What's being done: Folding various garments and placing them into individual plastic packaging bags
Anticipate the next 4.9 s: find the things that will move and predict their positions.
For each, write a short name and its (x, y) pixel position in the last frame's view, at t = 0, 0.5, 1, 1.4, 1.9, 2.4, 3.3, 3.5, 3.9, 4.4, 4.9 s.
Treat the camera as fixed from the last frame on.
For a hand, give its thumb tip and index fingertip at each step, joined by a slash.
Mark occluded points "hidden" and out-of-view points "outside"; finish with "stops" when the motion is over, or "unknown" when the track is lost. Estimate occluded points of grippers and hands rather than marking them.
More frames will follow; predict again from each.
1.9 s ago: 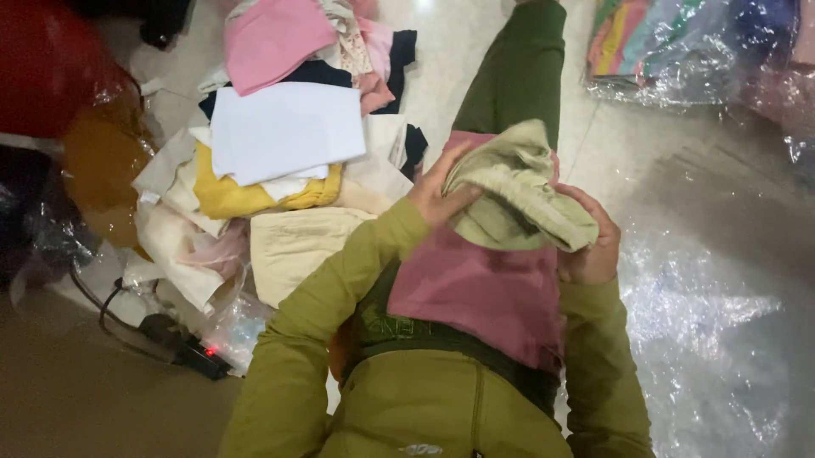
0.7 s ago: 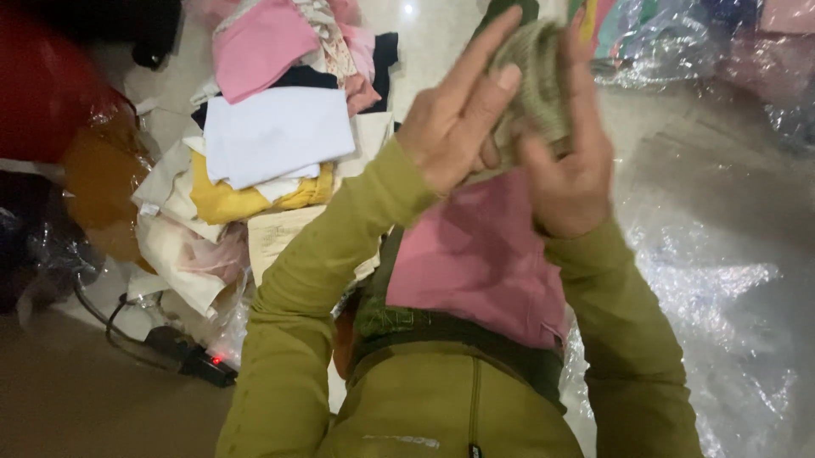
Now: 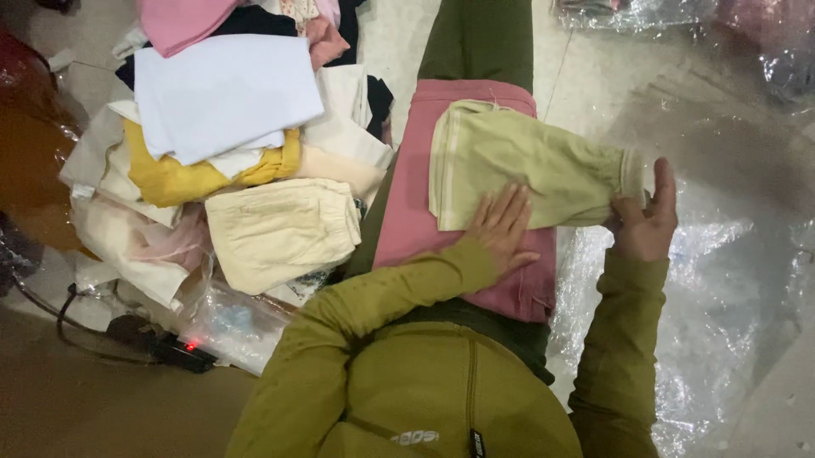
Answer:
light green shorts: (528, 168) (493, 170) (490, 176) (499, 180) (505, 156) (505, 156) (492, 168) (483, 167) (481, 221) (519, 224) (528, 220)
clear plastic bag: hidden hidden (670, 314) (679, 314) (574, 241) (502, 182) (481, 39) (484, 47) (485, 81) (499, 106) (500, 102)
left hand: (535, 252)/(529, 196) (526, 266)/(519, 235) (524, 270)/(523, 235) (526, 262)/(524, 241) (583, 237)/(588, 226) (499, 236)/(536, 202) outside (432, 20)/(431, 7) (503, 106)/(488, 108) (511, 172)/(520, 152) (494, 141)/(506, 134)
right hand: (617, 198)/(657, 158) (581, 164)/(574, 163) (685, 276)/(681, 280) (664, 264)/(670, 259) (545, 236)/(555, 206) (481, 283)/(492, 250) (513, 176)/(544, 146) (514, 150)/(509, 138) (497, 199)/(488, 195) (533, 252)/(532, 237) (543, 225)/(548, 206)

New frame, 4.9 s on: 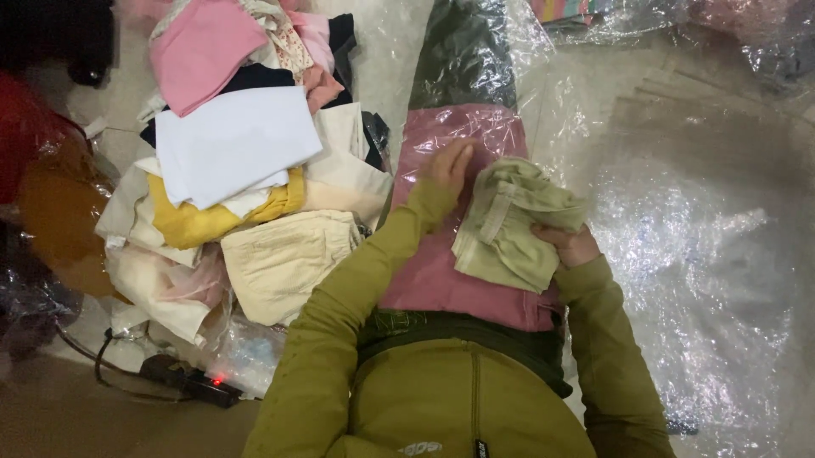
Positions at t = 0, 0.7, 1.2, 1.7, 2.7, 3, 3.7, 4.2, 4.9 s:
light green shorts: (516, 224) (504, 118) (478, 85) (475, 87) (480, 114) (477, 122) (472, 139) (488, 173) (474, 144)
clear plastic bag: (471, 114) (494, 109) (471, 105) (469, 134) (479, 126) (498, 158) (481, 158) (485, 191) (474, 171)
left hand: (471, 152)/(482, 144) (527, 192)/(532, 177) (504, 196)/(514, 183) (393, 170)/(385, 162) (378, 162)/(383, 145) (359, 125)/(357, 95) (381, 187)/(383, 176) (406, 215)/(392, 208) (500, 176)/(498, 132)
right hand: (531, 226)/(535, 206) (537, 139)/(517, 145) (500, 101)/(480, 106) (596, 209)/(579, 207) (608, 130)/(602, 108) (690, 98)/(699, 66) (590, 199)/(587, 179) (574, 211)/(576, 221) (491, 159)/(518, 126)

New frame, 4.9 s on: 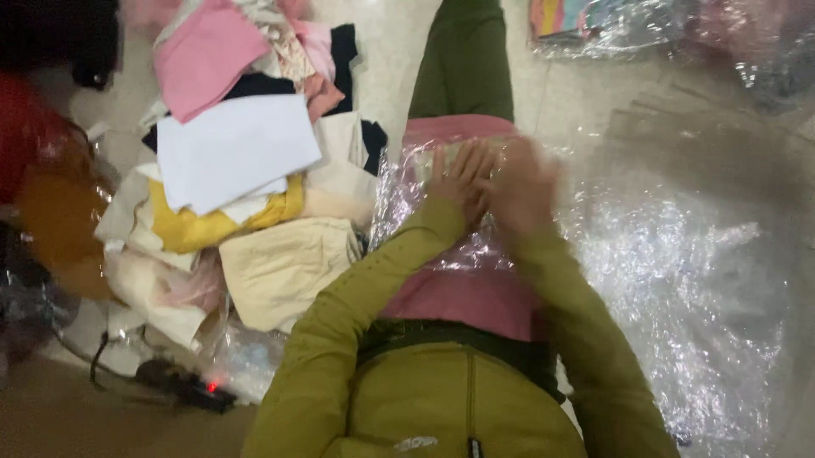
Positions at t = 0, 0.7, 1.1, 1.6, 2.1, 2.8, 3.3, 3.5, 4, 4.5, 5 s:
light green shorts: (469, 168) (476, 194) (456, 189) (474, 205) (475, 205) (468, 202) (499, 144) outside (567, 12) stops
bright pink pants: (206, 56) (206, 56) (206, 56) (206, 56) (206, 56) (206, 56) (206, 56) (206, 56) (206, 56) (206, 56) (207, 93)
clear plastic bag: (469, 193) (473, 214) (451, 211) (463, 224) (465, 228) (462, 226) (492, 157) outside (571, 23) stops
left hand: (494, 199)/(492, 157) (416, 152)/(401, 148) (535, 250)/(543, 200) (471, 212)/(444, 175) (462, 209)/(435, 176) (467, 210)/(436, 175) (457, 206)/(430, 168) (447, 202)/(425, 168) (452, 194)/(436, 165) (392, 132)/(384, 126) (228, 73)/(228, 61)
right hand: (485, 182)/(511, 151) (530, 161)/(526, 164) (514, 165)/(516, 165) (501, 174)/(503, 179) (512, 171)/(514, 169) (505, 194)/(523, 175) (576, 128)/(559, 106) outside (525, 80)/(528, 38) (467, 207)/(459, 197) (474, 212)/(466, 201)

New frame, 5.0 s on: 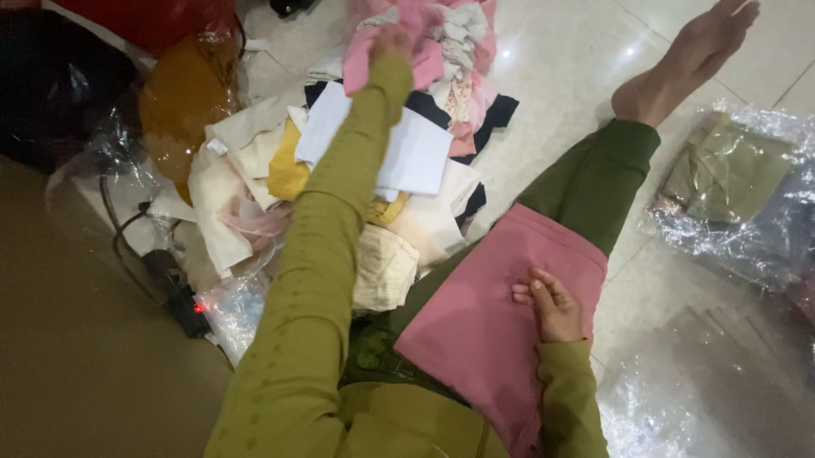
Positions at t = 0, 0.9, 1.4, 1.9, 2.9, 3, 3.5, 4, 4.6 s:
bright pink pants: (395, 53) (593, 230) (575, 309) (547, 272) (555, 292) (556, 291) (578, 289) (561, 293) (549, 306)
clear plastic bag: hidden hidden hidden hidden outside outside (687, 433) (636, 325) (584, 216)
left hand: (415, 47)/(419, 37) (524, 108)/(546, 99) (490, 263)/(475, 222) (538, 363)/(545, 354) (532, 384)/(547, 341) (526, 385)/(539, 341) (652, 362)/(700, 357) unknown
right hand: (536, 287)/(532, 272) (629, 343)/(630, 302) (641, 420)/(635, 395) (544, 308)/(591, 273) outside outside (645, 439)/(662, 444) (542, 351)/(552, 326) (547, 292)/(525, 272)

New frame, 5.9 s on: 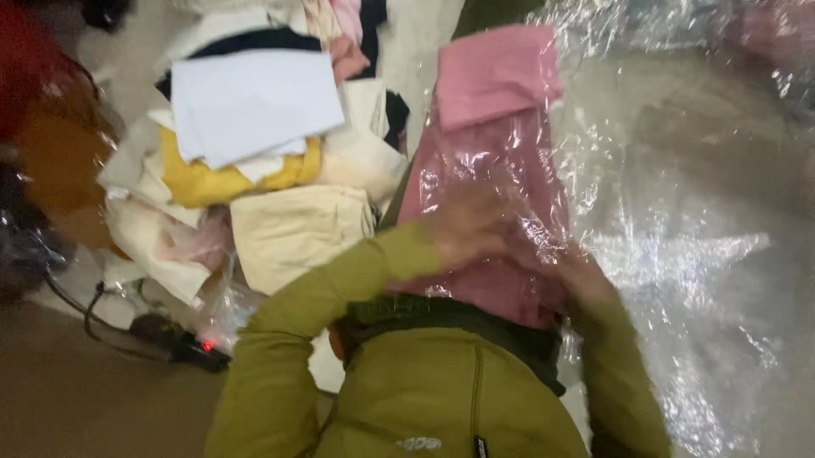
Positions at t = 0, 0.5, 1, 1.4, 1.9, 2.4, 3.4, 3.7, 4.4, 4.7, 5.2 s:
bright pink pants: (499, 76) (489, 98) (503, 125) (490, 165) (482, 164) (490, 189) (519, 150) outside (608, 14) stops
white folded garment: (255, 104) (255, 104) (255, 104) (255, 104) (255, 104) (255, 104) (255, 104) (255, 104) (255, 104) (272, 121) (472, 64)
clear plastic bag: (509, 159) (501, 167) (523, 153) (496, 191) (495, 195) (487, 208) (526, 163) outside (605, 32) stops
left hand: (504, 248)/(539, 204) (424, 229)/(444, 208) (411, 205)/(415, 191) (415, 209)/(409, 195) (521, 172)/(524, 135) (479, 165)/(469, 131) (442, 152)/(413, 134) (460, 202)/(443, 170) (356, 165)/(335, 126) (289, 114)/(291, 98) (415, 114)/(425, 103)
right hand: (547, 263)/(533, 251) (586, 197)/(583, 193) (618, 198)/(613, 198) (595, 247)/(590, 257) (609, 232)/(618, 224) (550, 155)/(560, 138) (606, 129)/(599, 108) outside (479, 198)/(472, 187) (480, 196)/(472, 184) (500, 211)/(548, 170)

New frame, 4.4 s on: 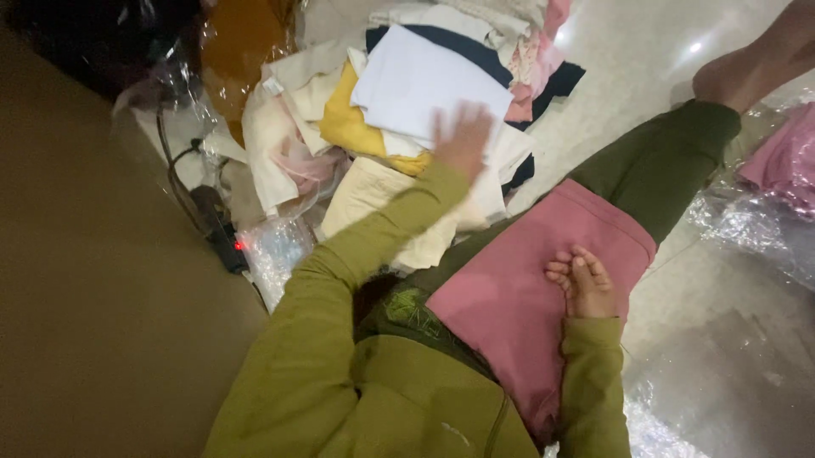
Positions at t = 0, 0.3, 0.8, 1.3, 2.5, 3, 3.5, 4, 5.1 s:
white folded garment: (427, 92) (443, 84) (708, 150) (585, 272) (608, 261) (612, 263) (609, 262) (611, 259) (630, 245)
clear plastic bag: hidden hidden hidden hidden outside outside outside outside (672, 221)
left hand: (486, 164)/(493, 121) (465, 88)/(472, 76) (608, 157)/(631, 154) (506, 301)/(532, 301) (613, 290)/(640, 262) (617, 292)/(640, 261) (617, 290)/(640, 261) (644, 279)/(656, 249) (647, 111)/(665, 101)
right hand: (579, 259)/(577, 246) (579, 258)/(577, 243) (610, 283)/(683, 278) (585, 333)/(579, 316) (701, 449)/outside (739, 456)/(756, 454) outside (714, 450)/(716, 438) (636, 335)/(657, 325)

